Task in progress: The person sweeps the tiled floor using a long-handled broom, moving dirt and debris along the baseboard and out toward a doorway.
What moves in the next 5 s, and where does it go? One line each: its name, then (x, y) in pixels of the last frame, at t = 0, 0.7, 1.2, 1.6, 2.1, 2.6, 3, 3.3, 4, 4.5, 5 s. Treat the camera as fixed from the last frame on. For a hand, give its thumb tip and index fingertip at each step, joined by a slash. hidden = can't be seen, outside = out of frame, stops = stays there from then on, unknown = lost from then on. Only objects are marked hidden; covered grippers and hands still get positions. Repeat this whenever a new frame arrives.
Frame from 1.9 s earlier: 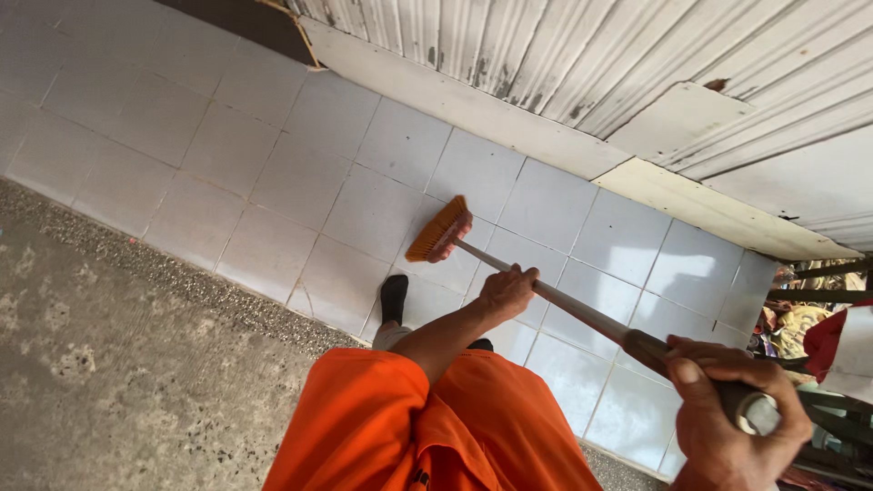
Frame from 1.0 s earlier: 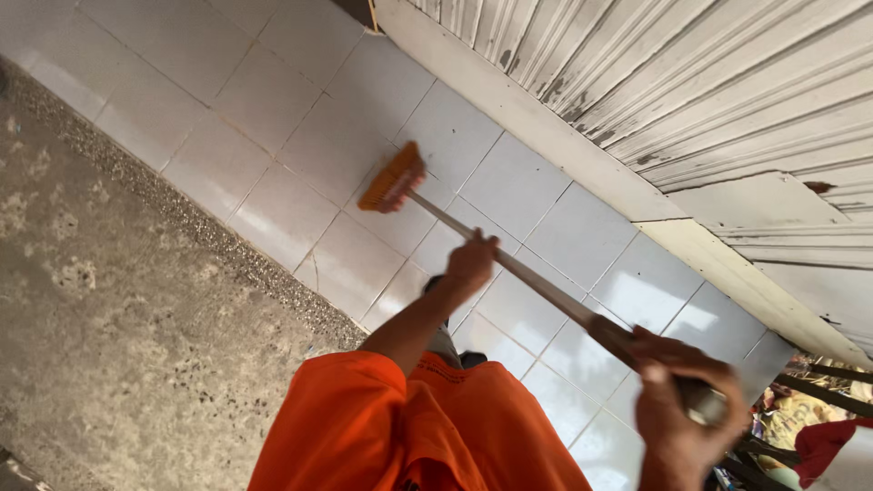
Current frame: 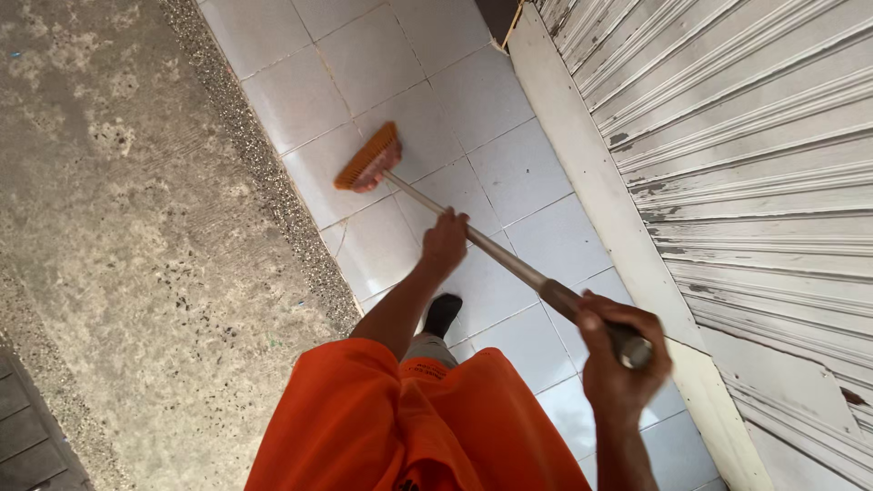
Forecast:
long-handled broom with orange bristles: (491, 248) (549, 308) (434, 240) (513, 328) (466, 321) (381, 278) (444, 320) (528, 344) (736, 425) (646, 361) outside
left hand: (462, 231)/(464, 217) (516, 292)/(520, 284) (413, 224)/(415, 210) (485, 305)/(488, 296) (439, 291)/(447, 282) (373, 254)/(375, 239) (431, 298)/(428, 289) (498, 317)/(494, 303) (650, 369)/(652, 356) (579, 312)/(587, 298) (671, 448)/(672, 436)
right hand: (585, 313)/(602, 311) (748, 417)/(768, 439) (504, 303)/(519, 303) (639, 398)/(659, 423) (597, 413)/(620, 432) (415, 351)/(433, 351) (506, 380)/(531, 388) (611, 432)/(644, 445) outside (775, 483)/outside outside

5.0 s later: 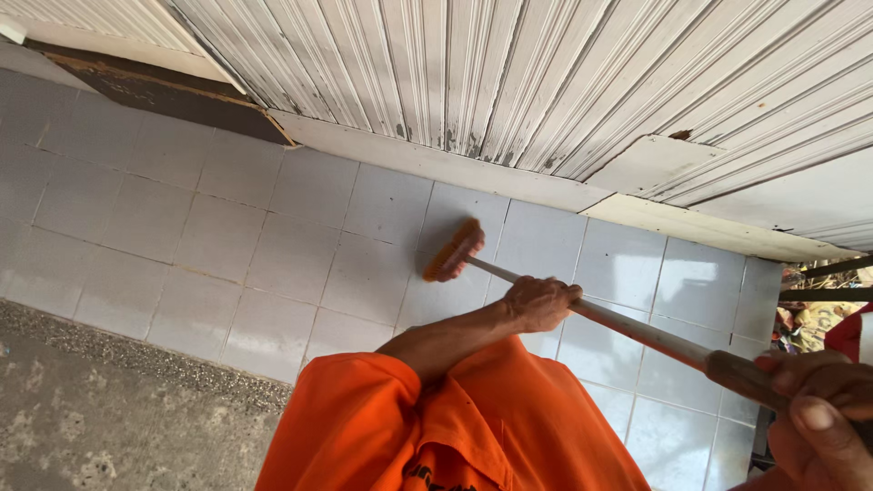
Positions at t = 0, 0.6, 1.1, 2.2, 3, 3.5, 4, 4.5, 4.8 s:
long-handled broom with orange bristles: (603, 316) (473, 266) (574, 294) (528, 279) (494, 271) (562, 299) (510, 282) (551, 307) (604, 326)
left hand: (568, 309)/(565, 300) (446, 257)/(446, 241) (542, 286)/(543, 278) (496, 269)/(500, 261) (467, 272)/(467, 260) (531, 285)/(527, 278) (473, 273)/(475, 267) (516, 300)/(514, 290) (563, 318)/(559, 309)
right hand: (762, 375)/(781, 382) (536, 299)/(552, 303) (667, 335)/(688, 347) (616, 332)/(635, 337) (606, 333)/(621, 332) (649, 357)/(668, 370) (634, 343)/(646, 344) (670, 356)/(681, 369) (790, 407)/(805, 437)

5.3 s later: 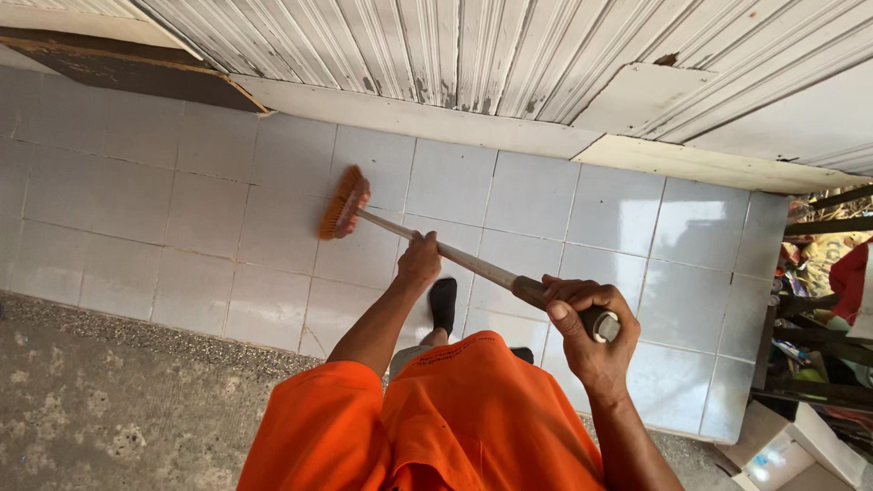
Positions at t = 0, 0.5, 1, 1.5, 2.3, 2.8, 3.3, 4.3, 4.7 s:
long-handled broom with orange bristles: (462, 259) (596, 300) (481, 258) (557, 290) (469, 258) (591, 304) (485, 269) (518, 286) (455, 268)
left hand: (439, 251)/(434, 237) (562, 287)/(556, 277) (455, 257)/(452, 236) (522, 277)/(525, 269) (437, 251)/(444, 237) (559, 287)/(557, 280) (459, 264)/(459, 254) (492, 281)/(490, 268) (439, 262)/(437, 252)
right hand: (553, 304)/(567, 307) (779, 400)/(788, 415) (604, 310)/(612, 310) (684, 348)/(701, 361) (577, 306)/(589, 308) (766, 387)/(779, 413) (632, 324)/(641, 328) (688, 361)/(691, 362) (531, 299)/(539, 297)

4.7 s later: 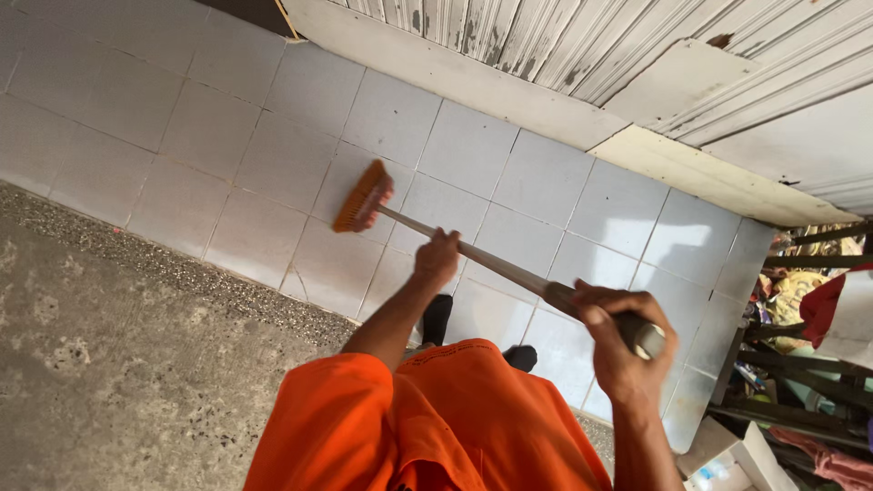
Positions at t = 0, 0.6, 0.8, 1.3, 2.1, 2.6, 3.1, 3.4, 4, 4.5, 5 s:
long-handled broom with orange bristles: (484, 259) (581, 298) (508, 261) (515, 274) (472, 227) (647, 292) (544, 267) (555, 284) (532, 283) (378, 277) (515, 285)
left hand: (455, 249)/(455, 237) (544, 286)/(542, 279) (474, 254)/(476, 244) (489, 264)/(487, 252) (442, 217)/(443, 198) (601, 277)/(598, 270) (509, 260)/(507, 247) (517, 278)/(515, 261) (499, 283)/(496, 271) (370, 268)/(370, 255) (495, 285)/(497, 273)
right hand: (588, 310)/(597, 310) (834, 414)/(823, 438) (684, 322)/(688, 328) (651, 329)/(656, 347) (564, 281)/(576, 282) (841, 380)/(852, 406) (699, 318)/(704, 319) (695, 334)/(707, 335) (775, 315)/(774, 323) (438, 304)/(451, 295) (706, 305)/(715, 322)

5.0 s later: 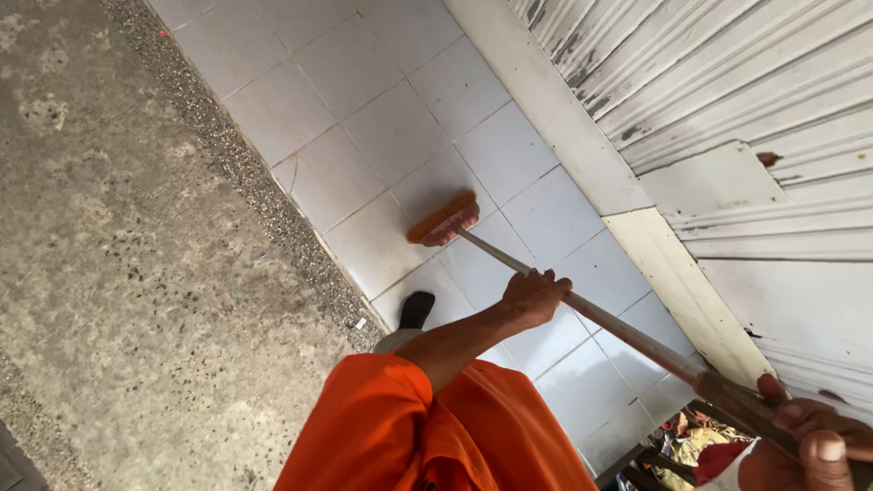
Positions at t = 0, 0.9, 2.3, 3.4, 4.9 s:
long-handled broom with orange bristles: (595, 314) (599, 348) (709, 467) (679, 347) (710, 376)
left hand: (557, 302)/(563, 292) (555, 328)/(553, 317) (625, 392)/(632, 381) (606, 302)/(613, 282) (636, 327)/(642, 323)
right hand: (807, 427)/(801, 445) (767, 451)/(780, 468) outside outside outside

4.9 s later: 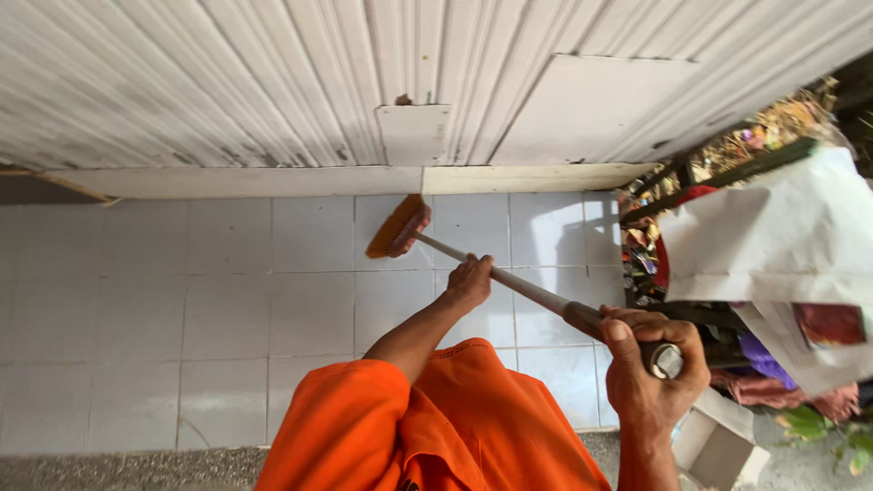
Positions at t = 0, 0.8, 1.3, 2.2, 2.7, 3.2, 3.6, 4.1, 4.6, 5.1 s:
long-handled broom with orange bristles: (516, 282) (505, 279) (583, 321) (621, 366) (645, 356) (504, 317) (659, 355) (524, 312) (598, 333) (622, 358)
left hand: (484, 274)/(487, 266) (466, 271)/(466, 258) (541, 305)/(540, 298) (567, 345)/(566, 335) (576, 336)/(574, 327) (456, 304)/(457, 287) (607, 345)/(607, 334) (475, 303)/(477, 287) (540, 319)/(539, 306) (546, 341)/(549, 327)
right hand: (614, 322)/(635, 338) (626, 326)/(635, 329) (691, 381)/(715, 387) (767, 448)/(784, 454) outside (629, 377)/(635, 368) outside (691, 360)/(693, 356) (776, 382)/(776, 391) (846, 423)/(842, 417)

